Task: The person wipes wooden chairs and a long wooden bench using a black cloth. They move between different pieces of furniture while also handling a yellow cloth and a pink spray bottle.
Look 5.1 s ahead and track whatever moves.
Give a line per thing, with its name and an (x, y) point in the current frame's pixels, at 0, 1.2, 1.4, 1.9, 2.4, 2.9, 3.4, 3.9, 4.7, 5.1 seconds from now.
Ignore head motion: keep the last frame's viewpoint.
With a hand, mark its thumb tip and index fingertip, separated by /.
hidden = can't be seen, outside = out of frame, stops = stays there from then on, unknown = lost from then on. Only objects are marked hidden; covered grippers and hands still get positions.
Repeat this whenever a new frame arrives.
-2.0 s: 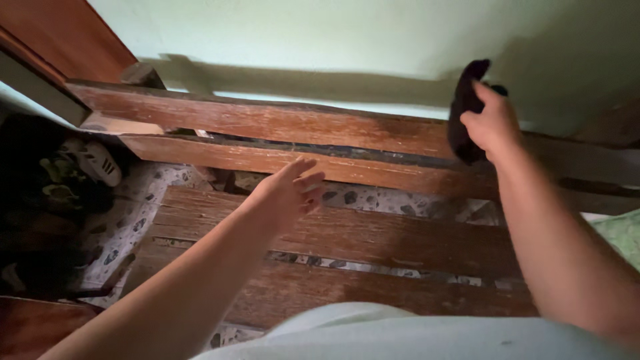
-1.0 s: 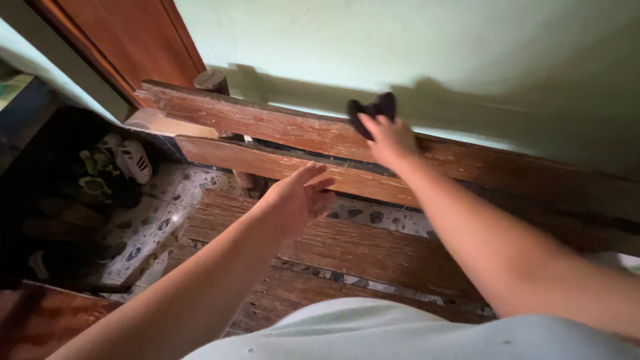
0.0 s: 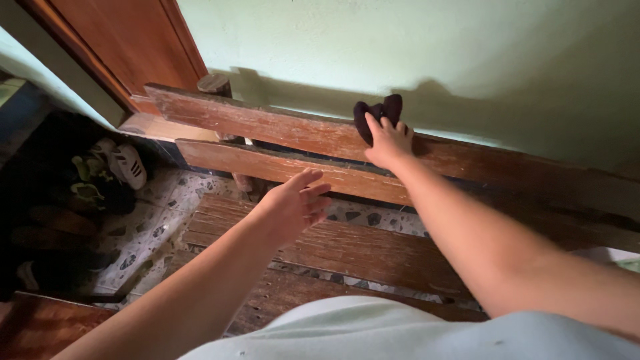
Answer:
black cloth: (377, 114) (392, 120) (401, 122) (505, 138) (401, 127) (491, 132) (478, 128) (579, 179) (433, 193) (494, 228)
left hand: (308, 172)/(320, 175) (313, 174)/(325, 178) (313, 176)/(325, 179) (318, 176)/(331, 179) (328, 178)/(339, 182) (333, 180)/(345, 183) (365, 183)/(373, 185) (393, 183)/(399, 187) (394, 185)/(401, 190) (372, 188)/(380, 193)
right hand: (371, 152)/(367, 113) (386, 156)/(384, 117) (402, 158)/(395, 122) (488, 168)/(494, 141) (400, 162)/(393, 126) (484, 168)/(484, 132) (472, 154)/(467, 128) (575, 186)/(582, 187) (444, 188)/(441, 181) (507, 221)/(500, 220)

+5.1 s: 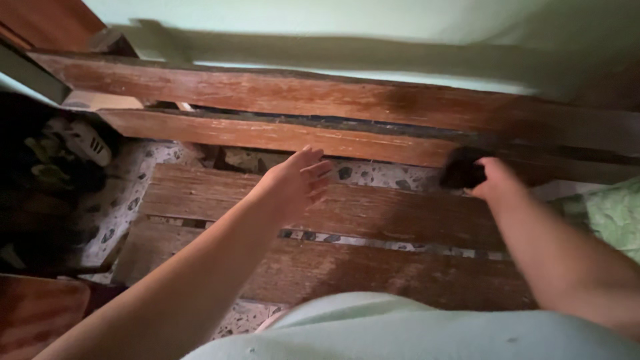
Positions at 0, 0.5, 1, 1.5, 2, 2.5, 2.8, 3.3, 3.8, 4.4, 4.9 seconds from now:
black cloth: (463, 169) (401, 161) (387, 158) (431, 158) (397, 138) (453, 130) (358, 128) (459, 115) (359, 120) (388, 176) (381, 198)
left hand: (308, 150)/(322, 154) (299, 155)/(315, 160) (285, 159)/(302, 162) (288, 163)/(304, 167) (291, 161)/(307, 166) (292, 164)/(307, 169) (299, 165)/(315, 169) (282, 165)/(301, 167) (280, 167)/(299, 168) (281, 164)/(296, 168) (274, 180)/(289, 181)
right hand: (475, 159)/(469, 159) (407, 153)/(400, 151) (396, 148)/(392, 148) (445, 152)/(440, 154) (409, 136)/(399, 135) (477, 125)/(465, 121) (374, 114)/(365, 113) (483, 111)/(469, 107) (372, 110)/(363, 112) (393, 160)/(390, 160) (384, 188)/(385, 175)

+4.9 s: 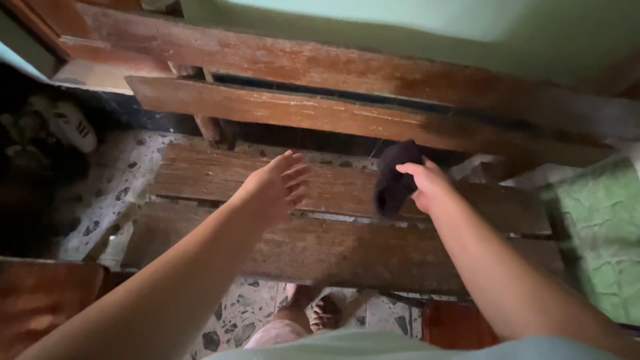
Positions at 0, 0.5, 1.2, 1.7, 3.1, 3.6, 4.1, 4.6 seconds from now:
black cloth: (396, 177) (384, 190) (343, 215) (421, 251) (403, 202) (321, 221) (365, 87) (336, 76)
left hand: (288, 153)/(302, 156) (280, 190)/(295, 193) (284, 205)/(297, 206) (292, 206)/(304, 209) (19, 233)/(78, 214) (1, 202)/(64, 191) (98, 120)/(143, 120) (157, 74)/(192, 81)
right hand: (401, 167)/(400, 153) (382, 187)/(381, 175) (339, 242)/(331, 230) (421, 245)/(414, 235) (421, 204)/(410, 180) (340, 211)/(332, 194) (390, 62)/(378, 59) (356, 64)/(348, 60)

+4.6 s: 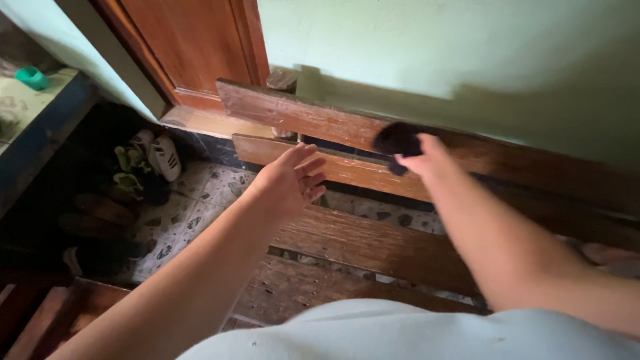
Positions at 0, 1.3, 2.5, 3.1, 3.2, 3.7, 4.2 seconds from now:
black cloth: (398, 143) (401, 126) (432, 117) (427, 130) (405, 132) (422, 137) (453, 131)
left hand: (300, 147)/(314, 150) (300, 151)/(313, 155) (290, 153)/(305, 154) (282, 159)/(298, 161) (281, 161)/(294, 164) (259, 166)/(277, 167) (287, 153)/(298, 155)
right hand: (416, 135)/(409, 131) (423, 120)/(415, 119) (444, 116)/(436, 118) (443, 116)/(436, 117) (421, 118)/(412, 119) (435, 124)/(426, 123) (473, 115)/(465, 115)

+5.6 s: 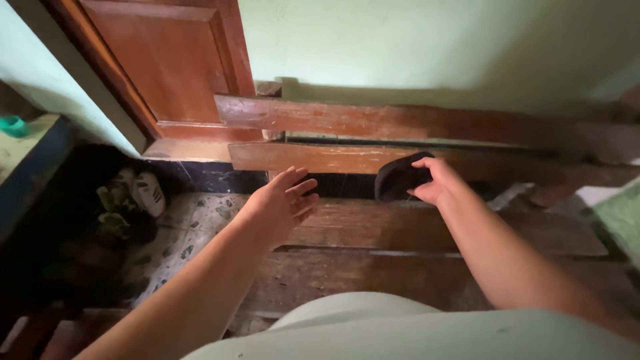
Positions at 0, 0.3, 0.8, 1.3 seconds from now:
black cloth: (402, 176) (398, 209) (428, 261) (475, 289)
left hand: (292, 171)/(304, 172) (276, 208)/(290, 208) (298, 238)/(319, 239) (346, 267)/(364, 269)
right hand: (415, 164)/(411, 161) (415, 198)/(410, 192) (452, 253)/(443, 245) (505, 286)/(492, 270)

